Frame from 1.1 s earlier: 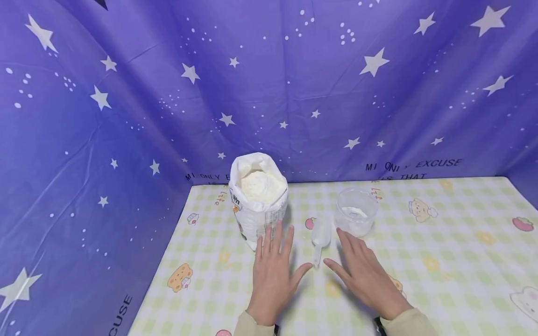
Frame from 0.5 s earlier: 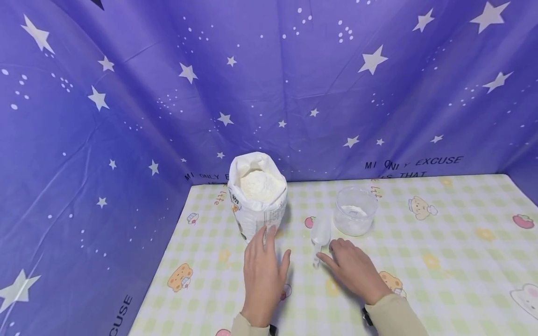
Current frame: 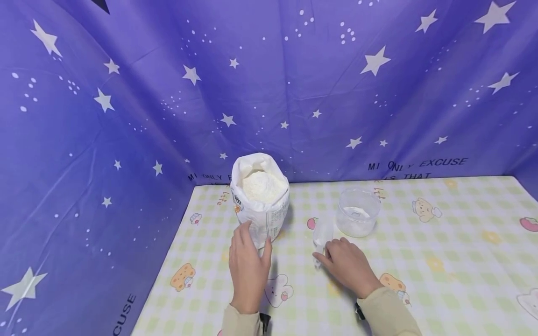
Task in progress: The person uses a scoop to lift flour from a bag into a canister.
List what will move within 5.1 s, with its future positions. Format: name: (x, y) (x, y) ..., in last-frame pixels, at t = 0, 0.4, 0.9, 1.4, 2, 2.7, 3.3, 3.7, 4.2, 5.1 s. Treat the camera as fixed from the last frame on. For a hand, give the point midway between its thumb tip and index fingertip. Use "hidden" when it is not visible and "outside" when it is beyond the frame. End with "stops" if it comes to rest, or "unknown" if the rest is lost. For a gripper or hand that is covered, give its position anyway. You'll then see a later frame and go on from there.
translucent plastic scoop: (322, 239) (318, 239) (316, 239) (314, 238) (314, 237) (315, 229) (313, 216) (314, 211) (315, 205) (307, 189)
left hand: (267, 230) (252, 221) (256, 217) stops
right hand: (330, 260) (331, 262) (333, 262) (333, 257) (333, 249) (336, 238) (337, 226) (339, 218) (343, 206) (329, 187)

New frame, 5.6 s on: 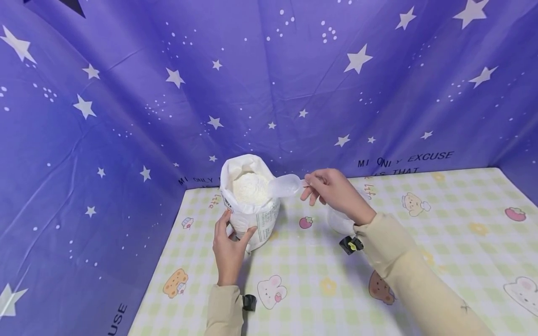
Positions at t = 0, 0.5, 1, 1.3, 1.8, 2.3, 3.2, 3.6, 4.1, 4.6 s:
translucent plastic scoop: (290, 186) (284, 184) (278, 186) (274, 186) (268, 187) (260, 190) (254, 187) (256, 187) (259, 186) (264, 186)
right hand: (310, 184) (302, 181) (296, 183) (290, 184) (283, 186) (274, 190) (272, 184) (279, 184) (285, 184) (292, 182)

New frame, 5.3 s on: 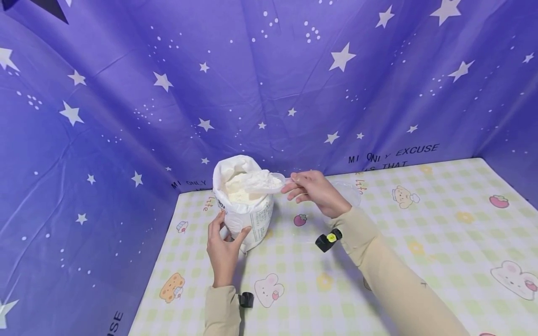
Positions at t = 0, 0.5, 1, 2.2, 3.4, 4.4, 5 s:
translucent plastic scoop: (267, 183) (279, 181) (292, 177) (329, 176) (358, 185) stops
right hand: (294, 179) (306, 179) (319, 179) (362, 179) (391, 188) (389, 185) (386, 179)

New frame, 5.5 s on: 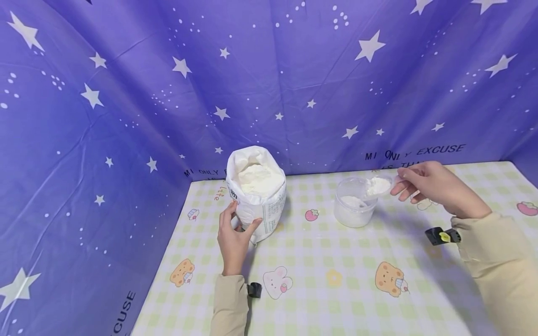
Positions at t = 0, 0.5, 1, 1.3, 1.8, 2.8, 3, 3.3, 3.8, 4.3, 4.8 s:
translucent plastic scoop: (377, 187) (376, 184) (377, 181) (376, 180) (368, 170) (336, 164) (330, 164) (320, 165) (308, 165) (300, 168) (294, 171)
right hand: (403, 176) (397, 175) (395, 172) (396, 171) (392, 160) (361, 157) (354, 157) (344, 158) (330, 160) (321, 163) (313, 165)

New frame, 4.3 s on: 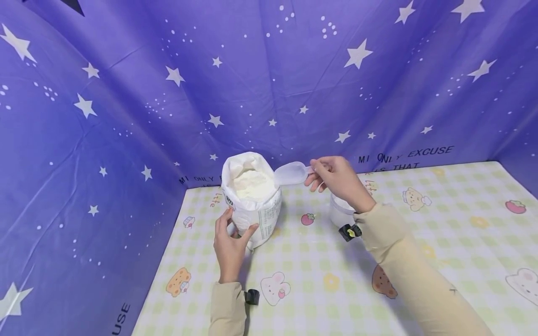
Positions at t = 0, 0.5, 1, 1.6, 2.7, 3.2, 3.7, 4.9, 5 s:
translucent plastic scoop: (294, 173) (288, 175) (285, 175) (281, 176) (271, 180) (265, 181) (258, 182) stops
right hand: (314, 167) (307, 169) (303, 169) (298, 170) (286, 173) (280, 174) (270, 176) (273, 177) (275, 177)

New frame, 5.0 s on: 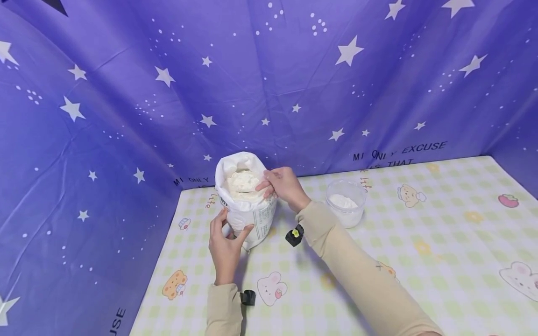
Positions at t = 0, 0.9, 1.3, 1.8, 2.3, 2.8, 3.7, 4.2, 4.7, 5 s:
translucent plastic scoop: (250, 181) (255, 178) (261, 177) (271, 177) (281, 177) (294, 177) (317, 179) (330, 181) (342, 184) (348, 185)
right hand: (268, 176) (278, 174) (285, 172) (295, 173) (308, 173) (322, 176) (347, 179) (361, 182) (375, 184) (382, 186)

